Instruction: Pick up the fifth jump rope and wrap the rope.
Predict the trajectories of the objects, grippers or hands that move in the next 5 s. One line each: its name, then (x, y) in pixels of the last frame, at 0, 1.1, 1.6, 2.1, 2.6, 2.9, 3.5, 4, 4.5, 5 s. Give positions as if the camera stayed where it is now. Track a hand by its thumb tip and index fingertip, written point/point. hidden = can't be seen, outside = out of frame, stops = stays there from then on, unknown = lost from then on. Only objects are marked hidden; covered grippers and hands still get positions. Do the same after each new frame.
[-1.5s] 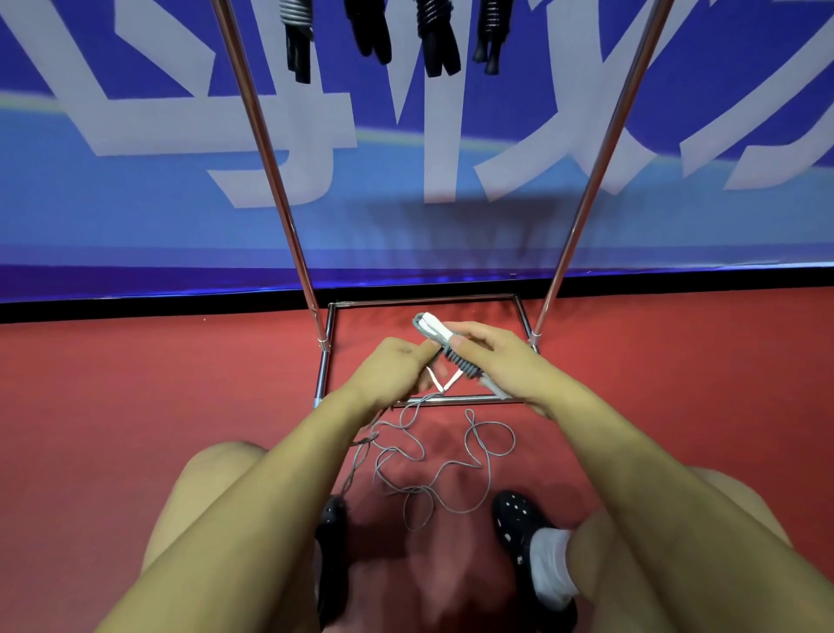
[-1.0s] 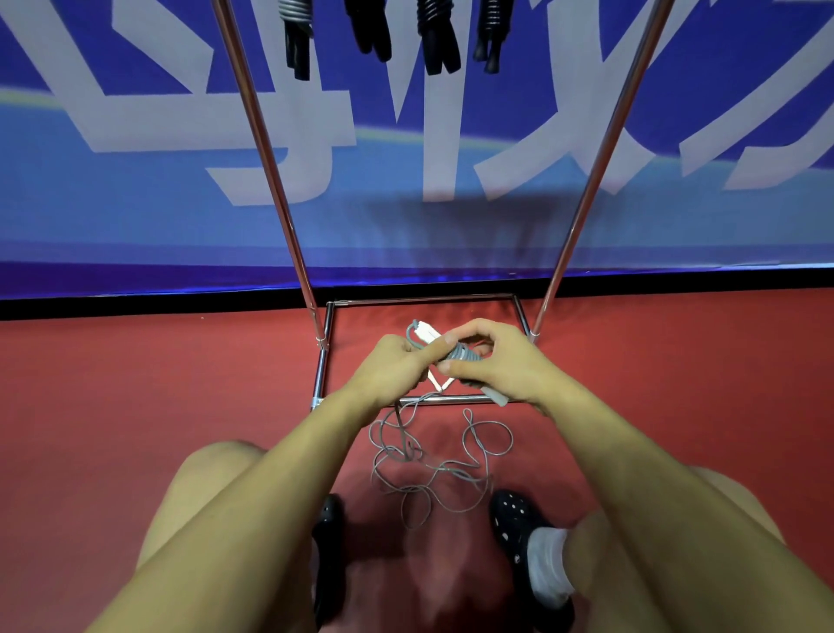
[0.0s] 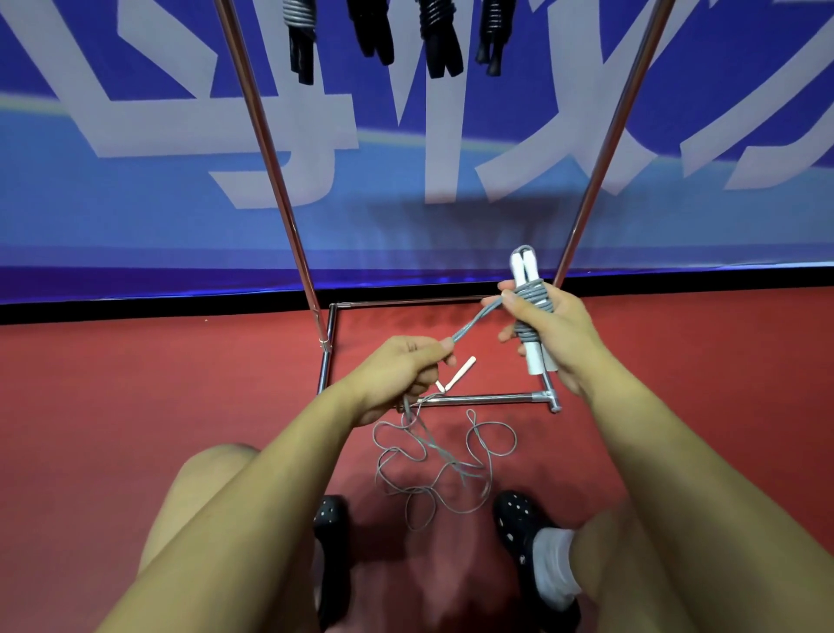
gray jump rope with thick white handles: (532, 311) (496, 326) (513, 320) (507, 329) (498, 335) (483, 342) (471, 350) (469, 347) (460, 344) (458, 353)
left hand: (453, 344)/(448, 369) (472, 351)/(453, 349) (435, 338)/(459, 328) (439, 322)/(440, 348) (444, 322)/(442, 353) (441, 333)/(441, 364) (450, 321)/(443, 369) (441, 310)/(434, 359) (435, 324)/(428, 365) (442, 318)/(440, 372)
right hand: (502, 295)/(500, 290) (470, 306)/(459, 311) (483, 303)/(481, 297) (487, 292)/(470, 305) (478, 308)/(476, 320) (477, 316)/(457, 326) (446, 363)/(458, 338) (459, 362)/(450, 329) (445, 346)/(443, 329) (453, 363)/(452, 335)

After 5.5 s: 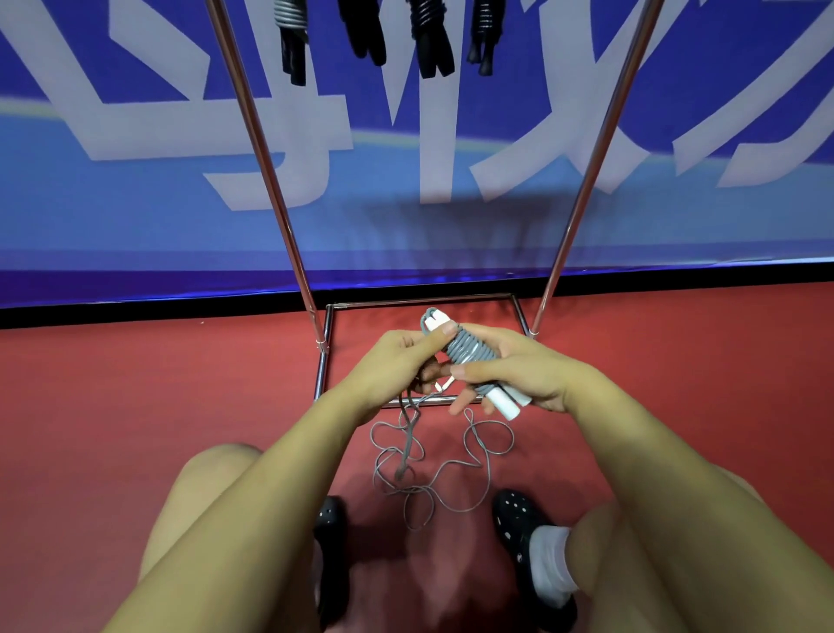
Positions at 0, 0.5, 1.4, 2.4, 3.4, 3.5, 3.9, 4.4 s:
gray jump rope with thick white handles: (473, 356) (497, 326) (471, 341) (476, 340) (472, 339) (470, 341) (462, 352) (460, 350)
left hand: (455, 326)/(440, 369) (435, 318)/(438, 343) (425, 335)/(395, 346) (439, 326)/(435, 325) (431, 314)/(436, 342) (432, 319)/(440, 346) (441, 313)/(441, 366) (423, 303)/(425, 349)
right hand: (450, 374)/(431, 336) (475, 337)/(454, 305) (462, 309)/(453, 339) (461, 322)/(448, 310) (456, 324)/(446, 306) (453, 330)/(446, 311) (438, 364)/(449, 336) (450, 368)/(435, 322)

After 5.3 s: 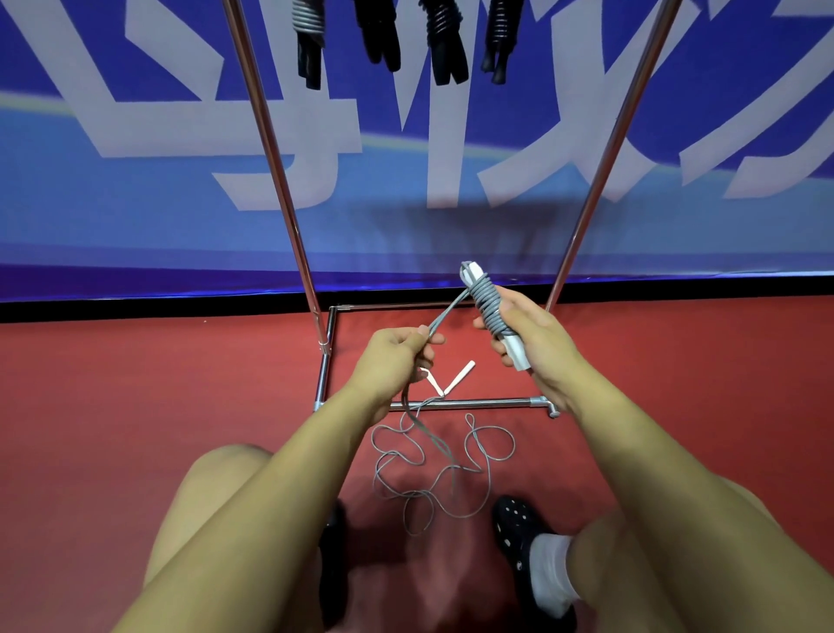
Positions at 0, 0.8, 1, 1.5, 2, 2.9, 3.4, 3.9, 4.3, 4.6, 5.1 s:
gray jump rope with thick white handles: (493, 313) (476, 332) (475, 340) (455, 362) (472, 355) (485, 329) (487, 327) (452, 358) (461, 362) (465, 366) (507, 326)
left hand: (422, 329)/(442, 345) (440, 327)/(451, 349) (441, 318)/(452, 364) (437, 331)/(428, 381) (447, 323)/(439, 363) (425, 328)/(442, 333) (444, 323)/(459, 350) (430, 313)/(446, 383) (453, 325)/(452, 380) (455, 325)/(435, 360) (447, 321)/(452, 365)
right hand: (498, 304)/(481, 291) (463, 347)/(471, 319) (457, 365)/(471, 332) (444, 385)/(442, 350) (465, 346)/(438, 351) (476, 329)/(455, 309) (474, 329)/(458, 302) (455, 351)/(446, 319) (450, 366)/(436, 333) (445, 377)/(446, 333) (479, 331)/(472, 302)

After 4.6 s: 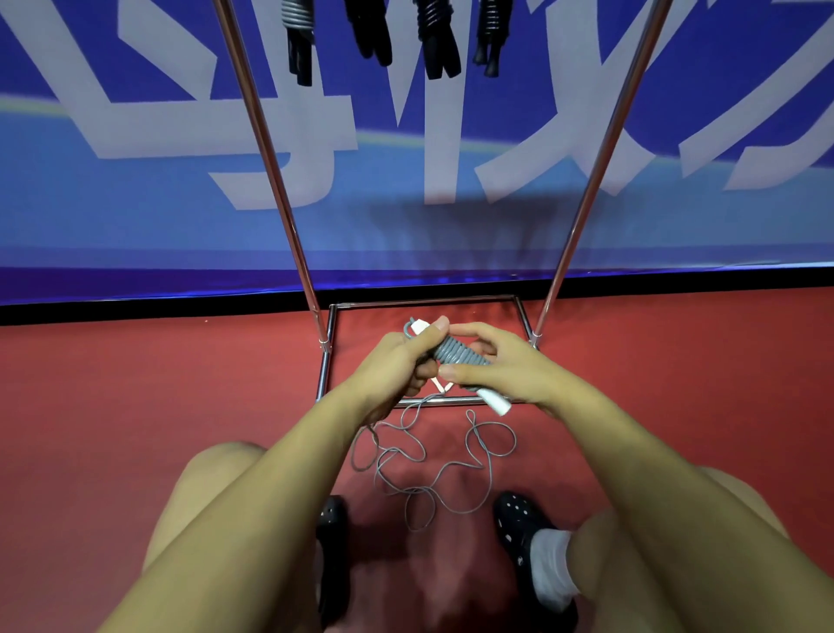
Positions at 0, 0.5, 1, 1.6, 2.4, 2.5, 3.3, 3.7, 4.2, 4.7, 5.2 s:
gray jump rope with thick white handles: (460, 362) (501, 321) (507, 318) (491, 326) (458, 363) (456, 363) (468, 345) (482, 330) (480, 330) (470, 338) (457, 349)
left hand: (449, 321)/(429, 356) (441, 317)/(448, 361) (431, 320)/(443, 337) (435, 327)/(446, 344) (441, 316)/(437, 374) (442, 317)/(432, 375) (432, 306)/(439, 344) (431, 326)/(435, 341) (437, 327)/(438, 342) (434, 323)/(433, 362) (433, 309)/(439, 372)
right hand: (440, 373)/(441, 329) (474, 326)/(467, 297) (480, 320)/(472, 297) (465, 326)/(467, 317) (443, 336)/(442, 344) (439, 341)/(442, 344) (446, 331)/(441, 327) (461, 308)/(451, 319) (458, 310)/(453, 317) (463, 301)/(448, 329) (442, 330)/(435, 331)

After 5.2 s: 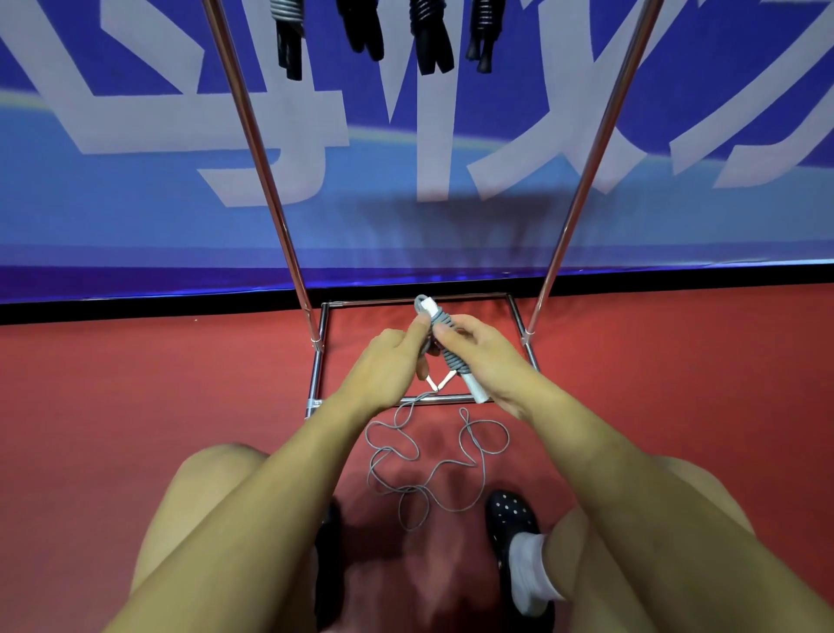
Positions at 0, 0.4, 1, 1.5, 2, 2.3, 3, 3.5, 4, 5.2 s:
gray jump rope with thick white handles: (451, 347) (445, 353) (456, 342) (452, 340) (446, 347) (440, 349) (462, 353) (459, 351) (458, 349) (470, 347)
left hand: (427, 307)/(433, 371) (431, 311)/(429, 364) (437, 316)/(427, 375) (432, 307)/(423, 365) (432, 313)/(433, 359) (436, 319)/(429, 359) (451, 346)/(440, 367) (450, 339)/(437, 365) (438, 339)/(435, 358) (442, 327)/(443, 325)
right hand: (435, 329)/(429, 330) (421, 346)/(428, 331) (435, 354)/(433, 332) (449, 323)/(430, 313) (427, 347)/(424, 322) (418, 357)/(430, 331) (455, 305)/(439, 337) (445, 313)/(431, 337) (438, 323)/(438, 333) (446, 305)/(430, 320)

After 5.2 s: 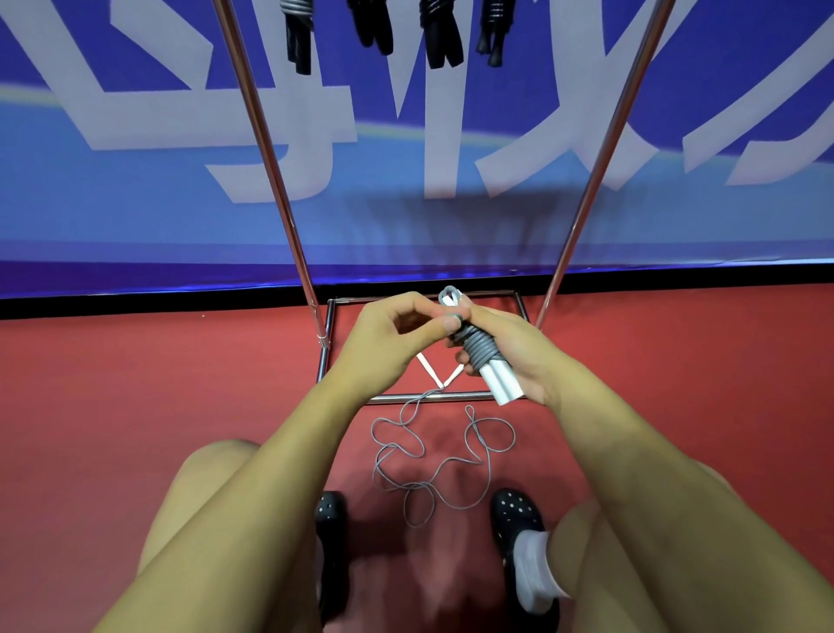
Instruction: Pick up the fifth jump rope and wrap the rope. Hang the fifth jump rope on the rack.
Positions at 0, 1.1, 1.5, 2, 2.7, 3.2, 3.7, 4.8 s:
gray jump rope with thick white handles: (478, 345) (466, 346) (468, 353) (475, 347) (468, 364) (454, 370) (436, 291) outside
left hand: (450, 324)/(451, 322) (433, 317)/(430, 305) (437, 312)/(433, 303) (444, 321)/(443, 287) (442, 313)/(447, 308) (410, 283)/(413, 290) (438, 245)/(439, 254) outside
right hand: (454, 302)/(437, 317) (461, 289)/(436, 327) (449, 299)/(431, 322) (459, 302)/(448, 327) (449, 309)/(426, 344) (422, 333)/(417, 348) (461, 277)/(457, 268) outside

